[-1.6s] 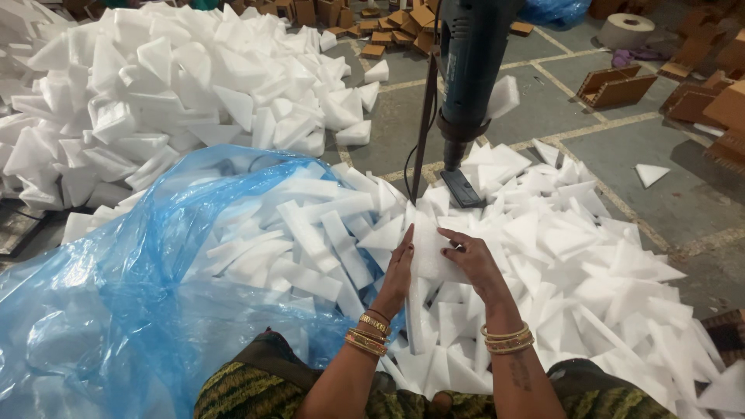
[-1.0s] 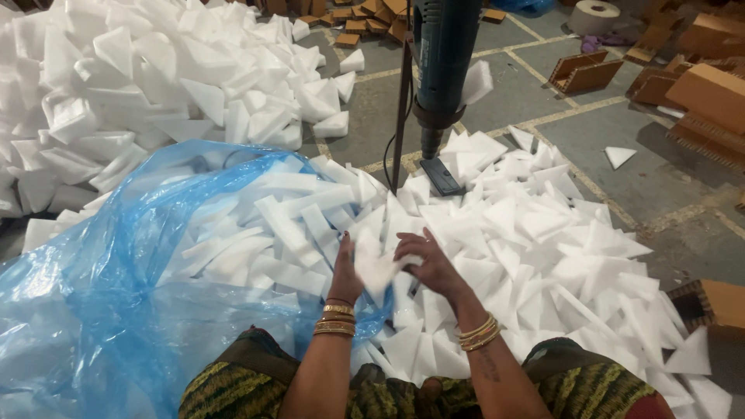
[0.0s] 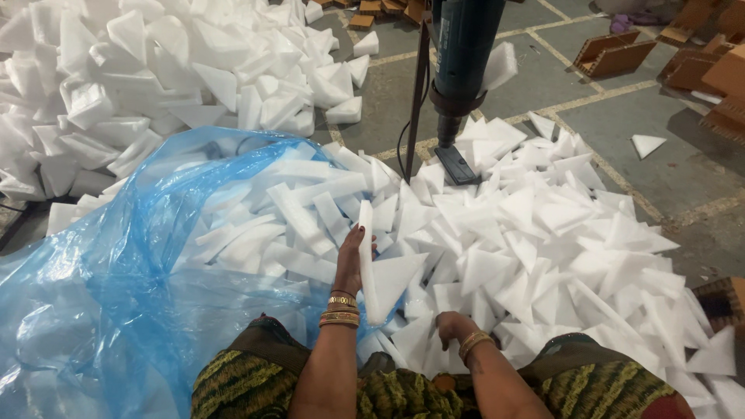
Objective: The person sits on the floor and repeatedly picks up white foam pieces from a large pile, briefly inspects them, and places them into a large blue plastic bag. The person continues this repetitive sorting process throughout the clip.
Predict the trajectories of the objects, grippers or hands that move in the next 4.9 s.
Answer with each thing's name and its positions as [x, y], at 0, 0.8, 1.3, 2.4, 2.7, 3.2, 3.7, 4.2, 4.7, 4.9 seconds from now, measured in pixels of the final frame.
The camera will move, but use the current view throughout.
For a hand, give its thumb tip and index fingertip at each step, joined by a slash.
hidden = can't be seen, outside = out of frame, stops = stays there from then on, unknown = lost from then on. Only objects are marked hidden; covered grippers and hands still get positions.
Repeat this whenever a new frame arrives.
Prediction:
white foam strip with triangle attached: [380, 274] [378, 283] [405, 276] [418, 266] [439, 214] [421, 254] [414, 276] [428, 284] [441, 239] [448, 236]
white foam triangle: hidden [467, 274] [420, 240] [429, 226] [450, 178] [434, 215] [424, 236] [437, 235] hidden hidden
left hand: [362, 230]/[364, 222] [368, 235]/[370, 229] [394, 235]/[386, 219] [406, 223]/[415, 215] [430, 173]/[436, 161] [411, 209]/[415, 194] [402, 231]/[406, 214] [415, 239]/[435, 239] [404, 233]/[416, 233] [423, 241]/[411, 219]
right hand: [444, 353]/[439, 328] [471, 266]/[475, 259] [442, 247]/[445, 244] [440, 234]/[435, 213] [459, 177]/[451, 160] [442, 213]/[438, 193] [433, 234]/[429, 212] [475, 221]/[454, 207] [488, 212]/[476, 214] [505, 213]/[506, 211]

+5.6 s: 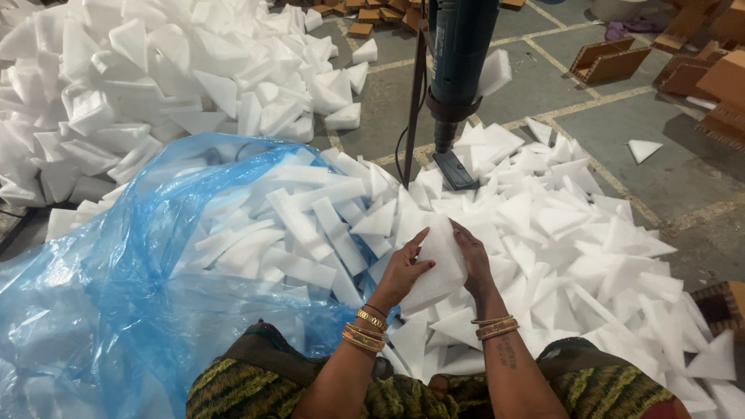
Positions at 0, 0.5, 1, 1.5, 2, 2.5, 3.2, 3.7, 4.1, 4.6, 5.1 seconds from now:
white foam strip with triangle attached: [433, 265] [431, 272] [434, 270] [433, 273] [430, 269] [425, 252] [419, 193] [417, 252] [425, 247] [441, 246] [451, 256]
left hand: [434, 264]/[428, 227] [431, 272]/[428, 233] [447, 278]/[424, 236] [439, 278]/[428, 235] [433, 271]/[425, 232] [429, 246]/[425, 213] [421, 183]/[419, 152] [423, 246]/[419, 212] [433, 246]/[430, 201] [447, 255]/[448, 206] [455, 269]/[465, 220]
right hand: [457, 231]/[446, 221] [453, 236]/[441, 227] [449, 239]/[441, 226] [452, 238]/[441, 229] [449, 237]/[439, 229] [450, 222]/[439, 212] [469, 156]/[433, 152] [457, 229]/[433, 209] [475, 237]/[449, 198] [506, 238]/[466, 186] [533, 226]/[490, 179]

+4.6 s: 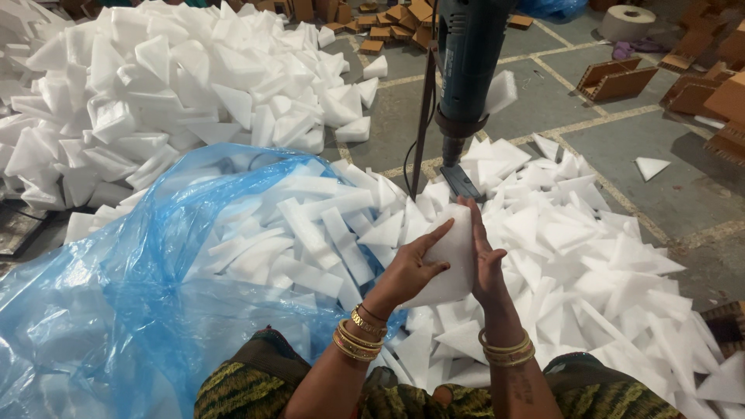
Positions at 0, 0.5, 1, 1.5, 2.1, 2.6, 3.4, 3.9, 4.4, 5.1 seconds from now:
white foam strip with triangle attached: [445, 260] [455, 269] [427, 249] [419, 237] [425, 253] [430, 264] [426, 257] [422, 186] [420, 248] [418, 273]
left hand: [450, 268]/[452, 220] [458, 282]/[469, 234] [427, 249]/[419, 205] [381, 218]/[395, 202] [420, 250]/[415, 214] [429, 263]/[425, 225] [425, 249]/[424, 219] [422, 174]/[425, 148] [420, 241]/[417, 212] [423, 269]/[422, 235]
right hand: [509, 253]/[470, 201] [535, 241]/[494, 194] [486, 222]/[454, 215] [432, 273]/[440, 225] [461, 233]/[448, 218] [454, 236]/[443, 227] [469, 222]/[442, 215] [481, 147]/[441, 149] [468, 223]/[434, 206] [460, 252]/[440, 221]

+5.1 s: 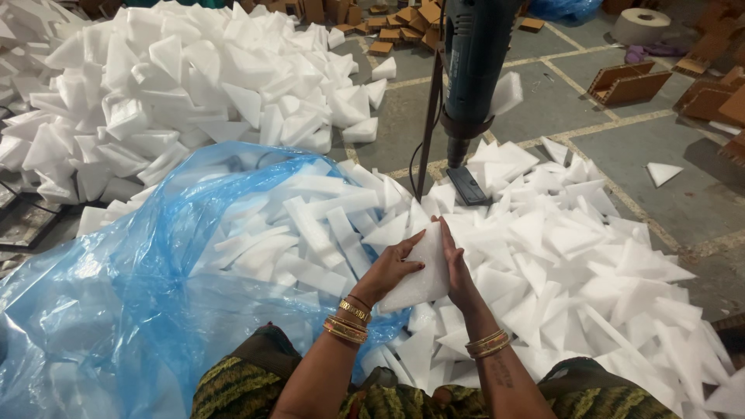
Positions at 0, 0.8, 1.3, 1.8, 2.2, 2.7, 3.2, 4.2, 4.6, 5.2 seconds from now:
white foam strip with triangle attached: [419, 269] [427, 275] [416, 278] [440, 255] [441, 252] [427, 237] [423, 236] hidden hidden hidden
left hand: [424, 266]/[425, 232] [427, 267]/[435, 231] [420, 263]/[418, 257] [394, 248]/[400, 244] [395, 245]/[395, 241] [386, 235]/[376, 220] [384, 234]/[377, 215] [323, 224]/[324, 221] [326, 225]/[322, 212] [389, 353]/[381, 331]
right hand: [461, 248]/[442, 218] [496, 227]/[461, 208] [447, 239]/[443, 232] [486, 237]/[481, 228] [487, 247]/[487, 225] [473, 261]/[483, 223] [467, 263]/[462, 227] [454, 263]/[452, 254] [442, 274]/[442, 267] [445, 329]/[465, 317]

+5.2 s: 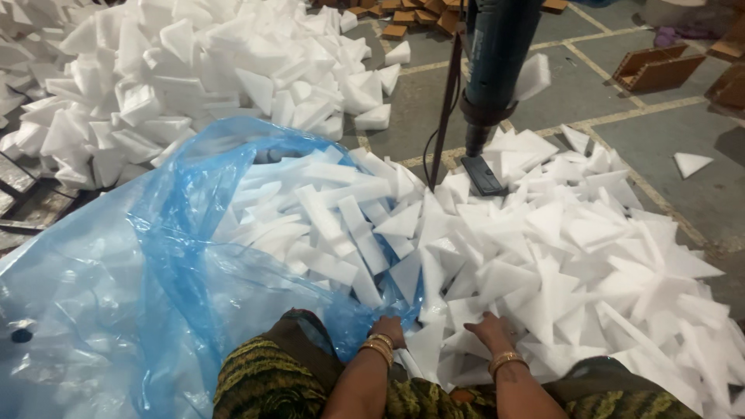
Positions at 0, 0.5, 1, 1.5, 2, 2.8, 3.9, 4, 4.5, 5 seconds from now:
white foam strip: hidden hidden hidden hidden hidden hidden [371, 233] [388, 252] [406, 268] [413, 272]
left hand: [405, 345]/[396, 322] [384, 275]/[377, 265] [277, 259]/[273, 255] [232, 288]/[200, 296] [322, 274]/[286, 274] [376, 283]/[351, 259] [384, 206]/[360, 172] [388, 204]/[377, 179] [404, 218]/[420, 220] [416, 227]/[417, 207]
right hand: [462, 323]/[483, 311] [479, 307]/[485, 293] [457, 263]/[462, 251] [434, 269]/[437, 256] [425, 280]/[426, 266] [419, 285]/[421, 268] [464, 241]/[465, 219] [468, 237]/[466, 216] [477, 253]/[471, 246] [454, 253]/[453, 230]

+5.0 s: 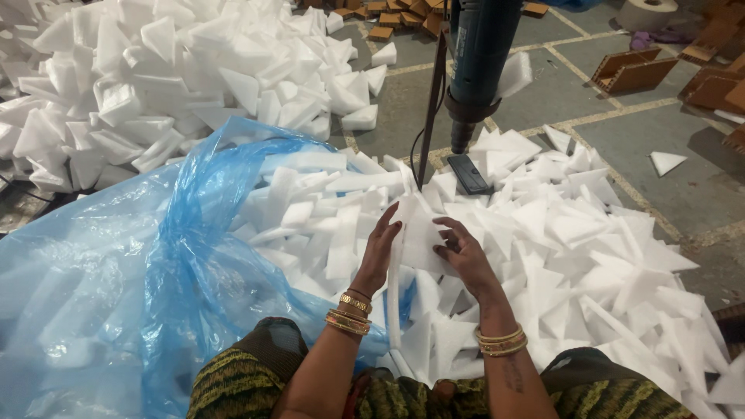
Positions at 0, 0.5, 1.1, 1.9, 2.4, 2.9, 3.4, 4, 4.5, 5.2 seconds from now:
white foam strip: [396, 270] [407, 268] [443, 221] [417, 265] [410, 272] [386, 257] [370, 255] [375, 265] [382, 278] [396, 276]
white foam triangle: [424, 240] [430, 244] [465, 205] [441, 235] [428, 243] [408, 271] [399, 272] [399, 284] [406, 289] [414, 298]
white foam triangle: hidden hidden hidden hidden hidden hidden hidden [469, 259] [451, 237] [426, 242]
left hand: [398, 226]/[399, 206] [407, 227]/[405, 207] [433, 180]/[449, 178] [414, 219]/[419, 203] [403, 227]/[405, 210] [370, 223]/[380, 224] [358, 224]/[363, 210] [372, 232]/[373, 222] [384, 232]/[385, 222] [400, 239]/[398, 221]
right hand: [436, 251]/[435, 228] [442, 252]/[437, 225] [468, 205]/[463, 187] [449, 237]/[447, 215] [436, 245]/[434, 223] [428, 266]/[424, 253] [417, 297]/[418, 277] [472, 267]/[478, 253] [463, 241]/[462, 228] [435, 255]/[429, 232]

